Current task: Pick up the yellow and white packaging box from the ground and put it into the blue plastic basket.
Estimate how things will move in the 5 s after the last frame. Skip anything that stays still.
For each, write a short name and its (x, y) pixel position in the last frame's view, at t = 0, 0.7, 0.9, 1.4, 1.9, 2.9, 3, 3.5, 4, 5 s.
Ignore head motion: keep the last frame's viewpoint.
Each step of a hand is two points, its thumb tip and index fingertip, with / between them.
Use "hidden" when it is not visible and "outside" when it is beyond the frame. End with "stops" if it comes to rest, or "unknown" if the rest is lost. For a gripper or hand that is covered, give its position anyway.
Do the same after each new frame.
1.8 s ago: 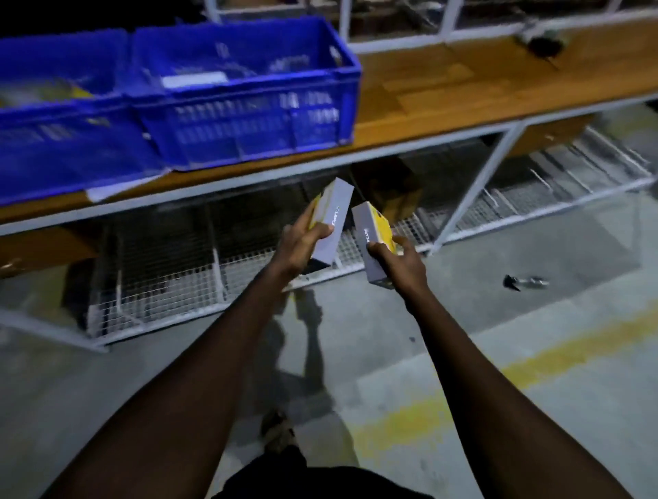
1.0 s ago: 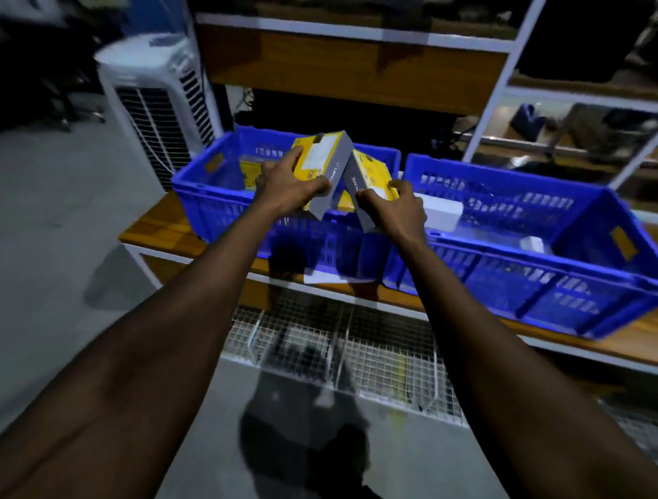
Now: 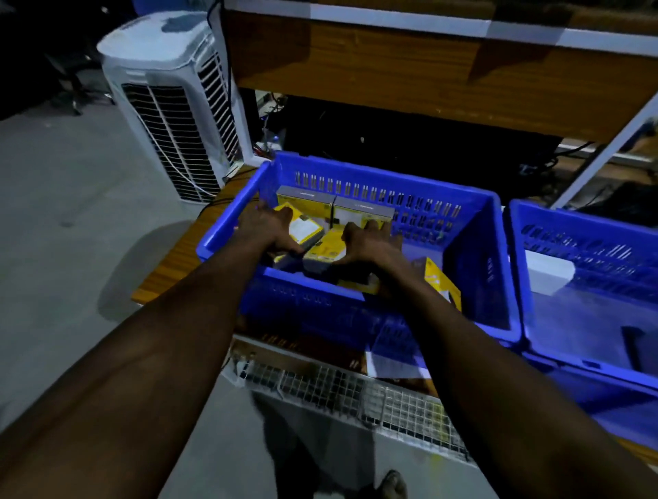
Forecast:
yellow and grey box: (298, 228) (268, 250) (260, 256) stops
yellow and grey box: (327, 250) (340, 272) stops
left hand: (305, 254)/(282, 219) (307, 270)/(292, 260) (338, 248)/(331, 222) (489, 259)/(495, 208) outside unknown
right hand: (324, 271)/(348, 232) (319, 258)/(331, 241) (340, 253)/(354, 229) (479, 271)/(515, 244) outside unknown

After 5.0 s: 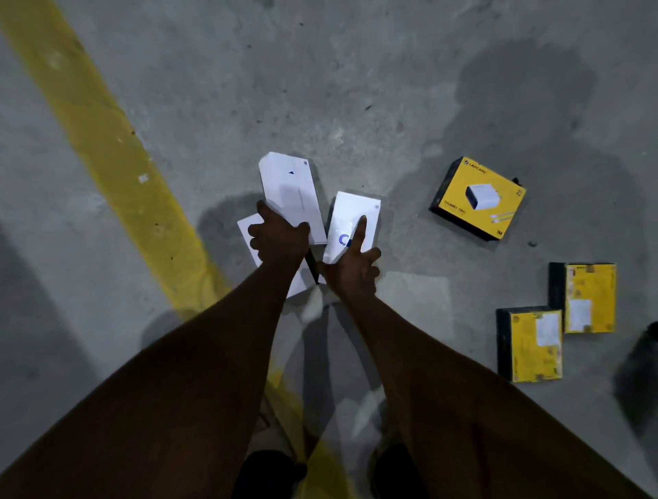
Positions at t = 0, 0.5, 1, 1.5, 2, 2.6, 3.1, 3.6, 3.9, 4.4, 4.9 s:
plain white box: (291, 196) (267, 224) hidden hidden hidden hidden hidden hidden hidden hidden hidden
white box with blue lettering: (352, 228) (376, 242) hidden hidden hidden hidden hidden hidden hidden hidden hidden
left hand: (306, 224)/(260, 207) (279, 264)/(225, 256) unknown
right hand: (309, 255)/(367, 219) (345, 292)/(414, 219) unknown

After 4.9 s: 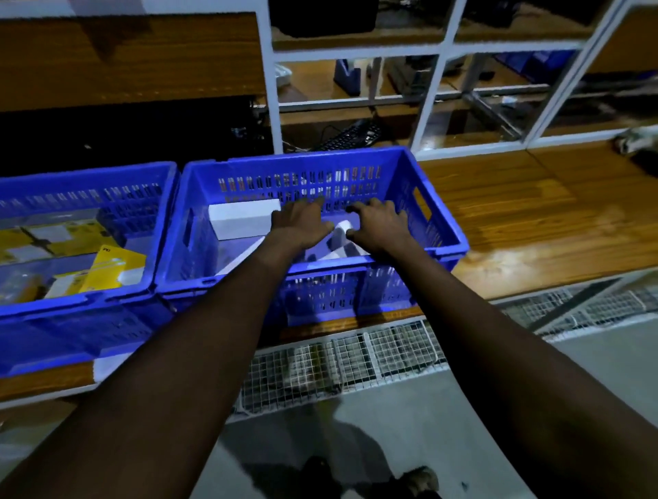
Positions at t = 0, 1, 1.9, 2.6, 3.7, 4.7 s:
left hand: (333, 223)/(319, 196) outside outside outside outside outside
right hand: (345, 230)/(351, 205) outside unknown

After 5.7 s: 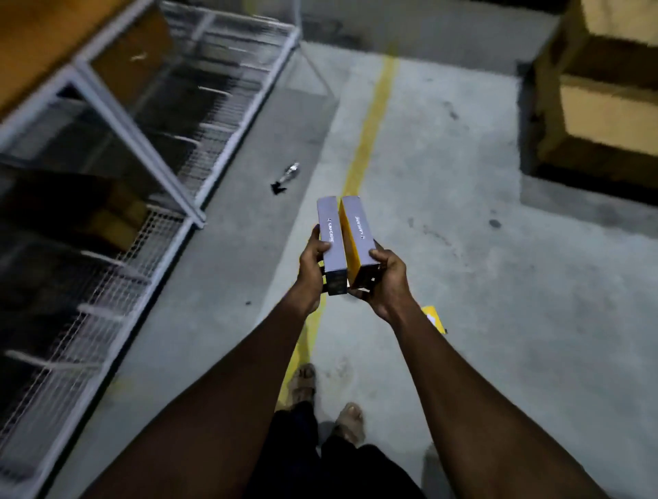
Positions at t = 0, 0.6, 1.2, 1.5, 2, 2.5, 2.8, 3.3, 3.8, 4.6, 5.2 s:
yellow box with white label: (331, 243) outside outside hidden hidden hidden hidden hidden hidden hidden hidden
yellow box with white label: (358, 241) (38, 247) outside outside hidden hidden hidden hidden hidden hidden hidden
left hand: (333, 246)/(338, 233) outside outside unknown
right hand: (368, 256)/(358, 240) (26, 289)/(55, 248) outside outside unknown

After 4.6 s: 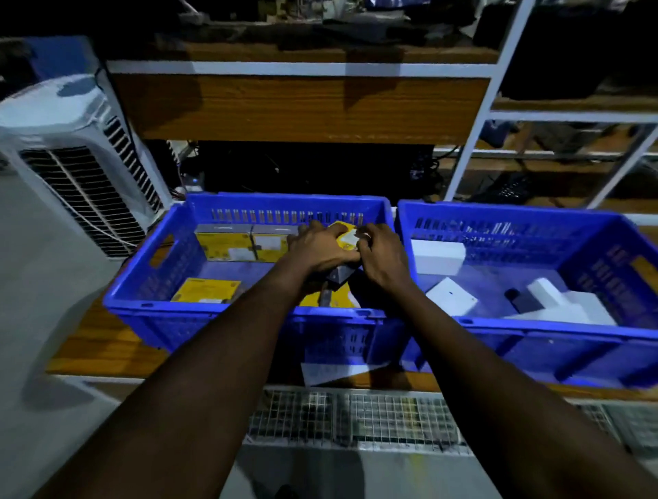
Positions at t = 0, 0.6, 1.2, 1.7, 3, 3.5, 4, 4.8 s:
yellow box with white label: (344, 245) (353, 271) stops
left hand: (360, 257)/(344, 222) (365, 290)/(353, 265) (401, 311)/(395, 250) outside unknown
right hand: (361, 238)/(360, 234) (364, 279)/(365, 273) (403, 303)/(425, 267) outside unknown

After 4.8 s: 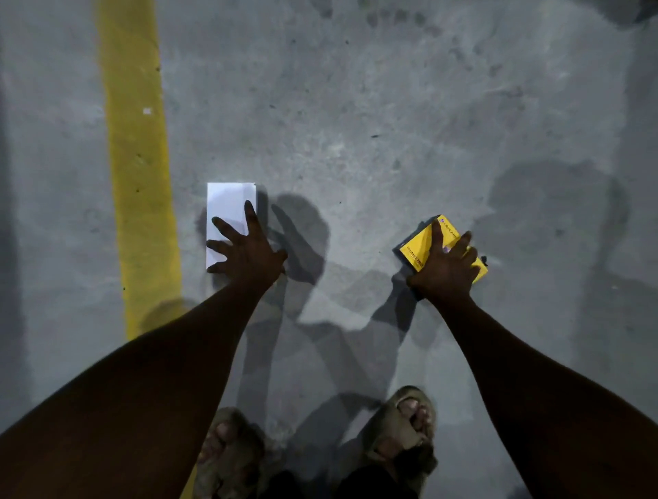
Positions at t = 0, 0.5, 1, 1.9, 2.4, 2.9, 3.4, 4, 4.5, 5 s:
slim white box: (231, 221) (258, 229) hidden hidden hidden hidden hidden hidden hidden hidden
yellow box with charger picture: (440, 252) (403, 248) (211, 147) hidden hidden hidden hidden hidden hidden hidden
left hand: (289, 252)/(245, 203) (290, 267)/(240, 209) unknown
right hand: (405, 281)/(440, 223) (362, 271)/(411, 214) unknown

